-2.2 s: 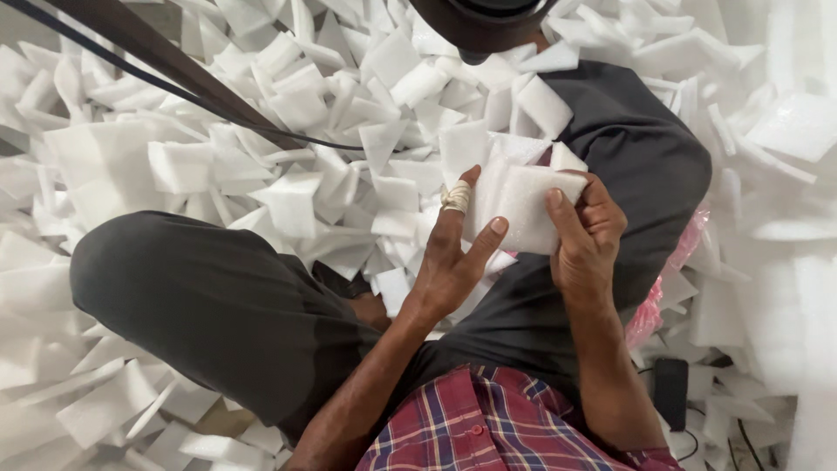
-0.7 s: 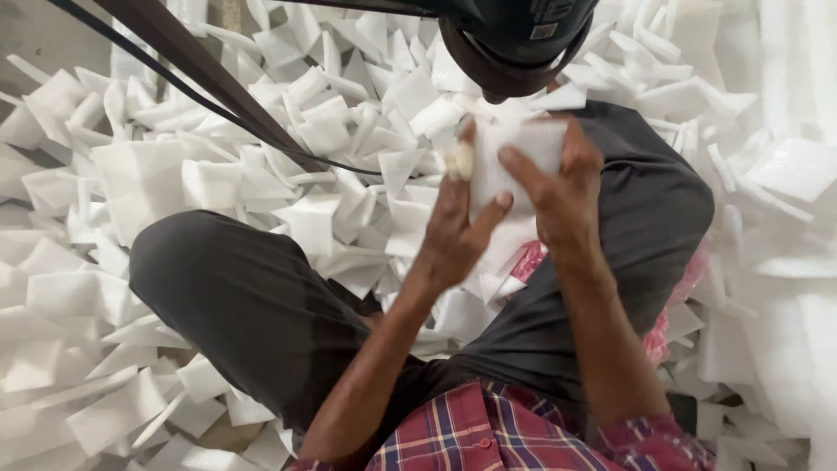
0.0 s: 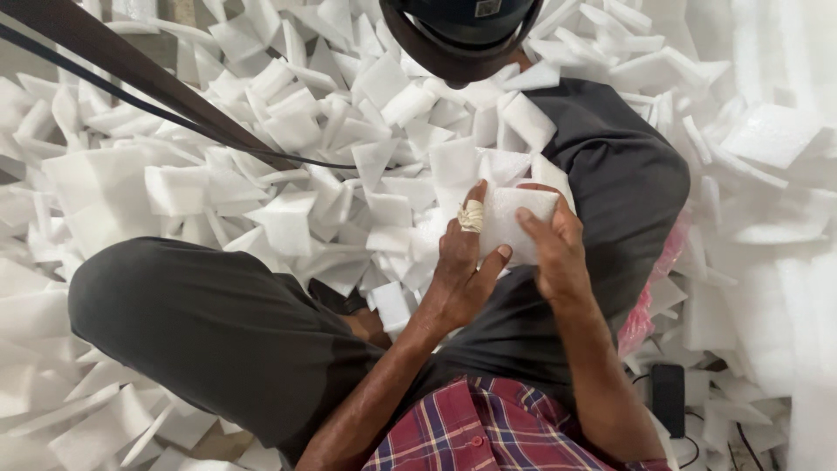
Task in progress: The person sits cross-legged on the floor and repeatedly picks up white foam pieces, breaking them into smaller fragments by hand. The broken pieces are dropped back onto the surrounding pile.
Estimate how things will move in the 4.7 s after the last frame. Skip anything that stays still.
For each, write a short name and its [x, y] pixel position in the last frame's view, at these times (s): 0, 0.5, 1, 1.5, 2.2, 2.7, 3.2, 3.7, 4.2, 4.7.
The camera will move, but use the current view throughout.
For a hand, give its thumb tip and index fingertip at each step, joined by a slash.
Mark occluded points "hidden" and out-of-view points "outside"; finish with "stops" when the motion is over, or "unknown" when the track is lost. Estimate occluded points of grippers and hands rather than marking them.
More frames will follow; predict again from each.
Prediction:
white foam corner piece: [515, 222] [492, 156] [497, 183] [531, 257] [540, 286] [540, 281] [539, 210] [526, 201] [525, 197] [512, 216]
left hand: [503, 251]/[475, 182] [465, 194]/[449, 165] [440, 208]/[447, 183] [488, 229]/[506, 219] [496, 238]/[522, 231] [504, 241]/[519, 218] [482, 225]/[483, 206] [472, 222]/[464, 200] [471, 217]/[464, 201] [409, 199]/[426, 193]
right hand: [524, 214]/[521, 191] [513, 202]/[494, 188] [533, 235]/[497, 216] [585, 275]/[609, 232] [568, 265]/[582, 227] [569, 262]/[578, 231] [539, 250]/[526, 245] [517, 246]/[496, 247] [518, 246]/[494, 246] [517, 186]/[508, 158]

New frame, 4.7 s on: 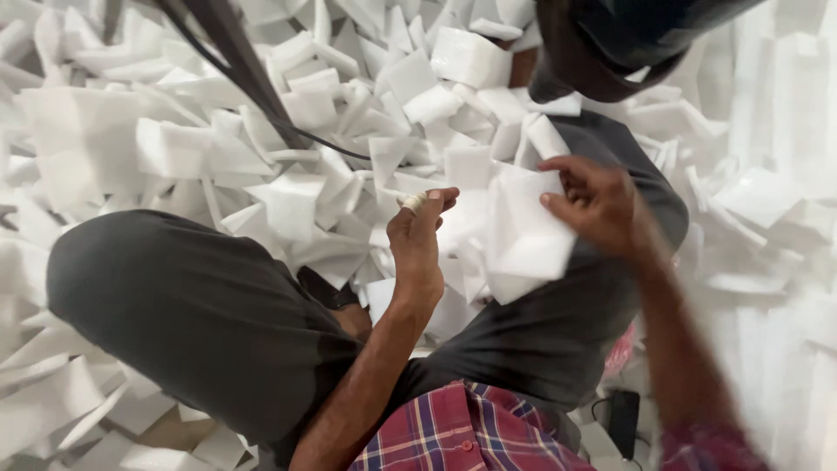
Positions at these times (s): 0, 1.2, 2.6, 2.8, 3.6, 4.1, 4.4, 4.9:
white foam corner piece: [530, 229] [509, 247] hidden hidden hidden hidden hidden hidden
flat white foam square: hidden hidden [479, 215] [455, 191] [443, 222] [473, 202] [453, 206] [494, 212]
folded white foam piece: hidden hidden hidden hidden [506, 186] [501, 184] [494, 224] [578, 224]
left hand: [441, 196]/[455, 192] [463, 217]/[437, 196] [469, 207]/[467, 191] [447, 193]/[442, 185] [429, 219]/[421, 209] [486, 222]/[477, 166] [438, 198]/[451, 198] [496, 215]/[502, 177]
right hand: [547, 203]/[543, 172] [508, 180]/[525, 157] [504, 185]/[492, 169] [518, 170]/[506, 171] [507, 177]/[511, 172] [482, 200]/[491, 191] [493, 226]/[491, 197] [597, 229]/[620, 188]

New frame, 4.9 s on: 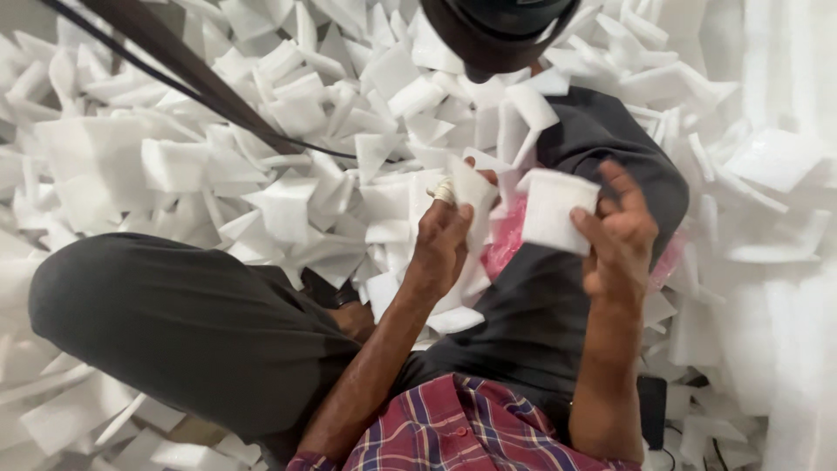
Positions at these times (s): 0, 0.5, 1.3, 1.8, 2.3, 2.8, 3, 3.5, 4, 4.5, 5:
flat white foam square: [468, 203] [503, 215] [491, 210] [487, 219] [489, 210] [475, 207] [471, 190] [456, 130] [458, 179] [461, 226] [463, 271]
folded white foam piece: [558, 209] [541, 232] [539, 230] [532, 227] [531, 219] [519, 212] [516, 195] [502, 122] [506, 251] [509, 275] [512, 276]
left hand: [469, 206]/[474, 167] [507, 247]/[493, 221] [493, 238]/[479, 212] [496, 243]/[482, 200] [494, 231]/[484, 173] [422, 223]/[465, 161] [391, 207]/[461, 145] [375, 125]/[447, 78] [490, 258]/[479, 224] [484, 297]/[483, 234] [431, 340]/[465, 256]
right hand: [576, 213]/[601, 168] [560, 233]/[568, 188] [548, 237]/[584, 182] [540, 229]/[575, 176] [540, 219]/[576, 167] [527, 210]/[555, 162] [526, 192]/[555, 142] [517, 106]/[544, 41] [497, 270]/[496, 254] [517, 282]/[522, 252] [509, 320]/[533, 280]

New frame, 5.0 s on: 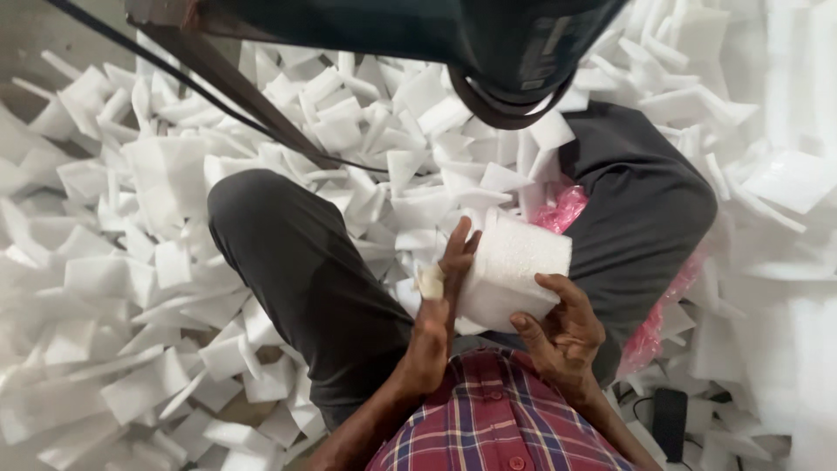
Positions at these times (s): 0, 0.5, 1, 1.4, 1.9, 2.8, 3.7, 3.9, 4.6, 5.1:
flat white foam square: [468, 268] [462, 261] [474, 255] [475, 255] [482, 240] [474, 246] [465, 227] [464, 231] [458, 249] [469, 290]
folded white foam piece: [515, 272] [507, 270] [515, 266] [514, 265] [519, 244] [506, 249] [498, 228] [495, 208] [495, 243] [508, 293]
left hand: [431, 326]/[468, 253] [465, 279]/[460, 240] [474, 271]/[469, 230] [474, 268]/[473, 227] [452, 250]/[472, 208] [510, 289]/[465, 219] [495, 265]/[459, 213] [483, 229]/[460, 189] [445, 252]/[460, 244] [464, 279]/[468, 262]
right hand: [518, 317]/[541, 278] [520, 335]/[528, 276] [523, 279]/[541, 231] [516, 265]/[531, 229] [523, 236]/[533, 203] [500, 241]/[512, 215] [517, 228]/[526, 197] [516, 204]/[519, 188] [529, 288]/[528, 282] [536, 275]/[551, 234]

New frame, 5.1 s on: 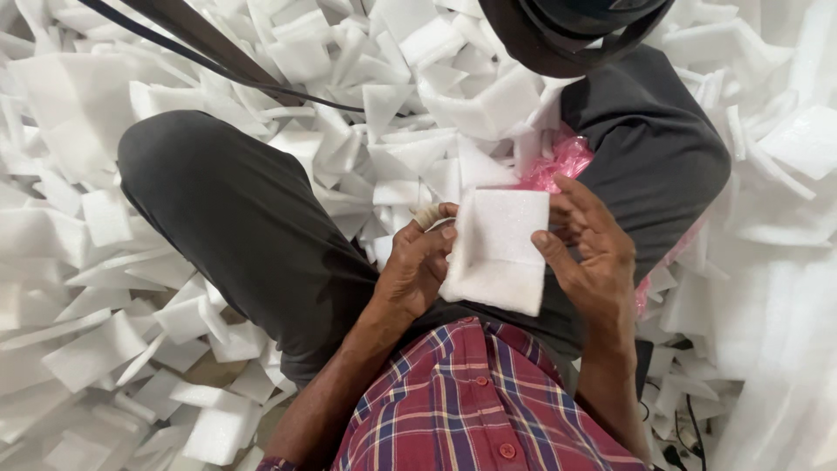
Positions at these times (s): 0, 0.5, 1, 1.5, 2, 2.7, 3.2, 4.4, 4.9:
flat white foam square: [459, 245] [464, 126] [470, 179] hidden hidden hidden hidden hidden hidden
folded white foam piece: [504, 250] [522, 133] [512, 188] [557, 215] hidden hidden hidden hidden hidden
angled white foam piece: hidden hidden hidden hidden hidden [418, 139] [459, 158] [511, 144] hidden
flat white foam square: hidden hidden hidden hidden hidden hidden hidden [369, 202] [357, 219]
left hand: [454, 231]/[458, 211] [448, 109]/[456, 73] [460, 166]/[474, 146] [404, 166]/[417, 161] [418, 149]/[433, 155] [418, 164]/[402, 150] [416, 176]/[414, 160] [352, 198]/[354, 179] [344, 202]/[340, 190]
right hand: [539, 231]/[560, 184] [546, 86]/[567, 45] [534, 158]/[549, 112] [551, 182]/[533, 177] [514, 18]/outside [441, 164]/[446, 129] [482, 190]/[476, 174] [536, 167]/[516, 106] [588, 1]/outside

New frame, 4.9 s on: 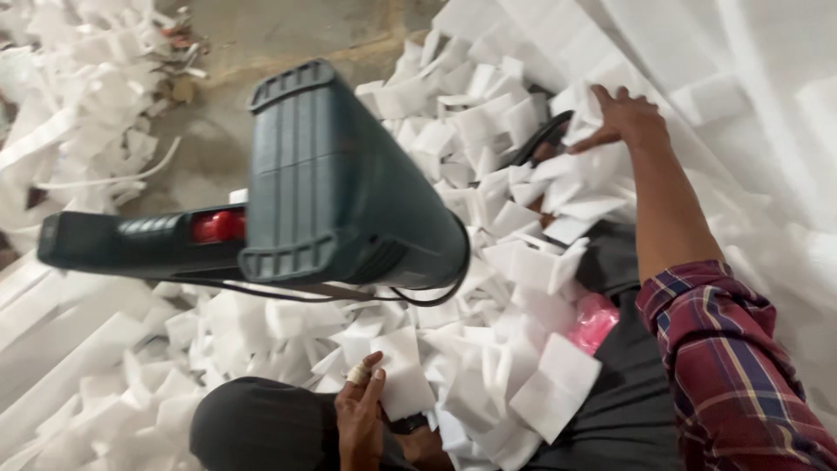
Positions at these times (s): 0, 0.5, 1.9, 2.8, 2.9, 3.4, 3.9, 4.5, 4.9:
flat white foam square: [403, 373] [419, 342] [430, 336] [461, 343] [461, 343] [473, 358] [468, 323] hidden hidden
folded white foam piece: hidden hidden hidden [531, 250] [526, 250] [513, 258] [561, 320] [595, 292] [557, 299]
left hand: [380, 369]/[381, 355] [395, 347]/[395, 333] [406, 370]/[388, 336] [403, 331]/[394, 321] [409, 319]/[403, 313] [432, 335]/[420, 319] [433, 367]/[432, 343] [412, 323]/[399, 311] [427, 302]/[410, 301]
right hand: [575, 148]/[597, 75] [553, 163]/[537, 134] [523, 247]/[506, 221] [532, 272]/[533, 252] [530, 272]/[530, 253] [517, 264]/[516, 251] [565, 339]/[572, 299] [586, 324]/[616, 307] [576, 309]/[573, 295]

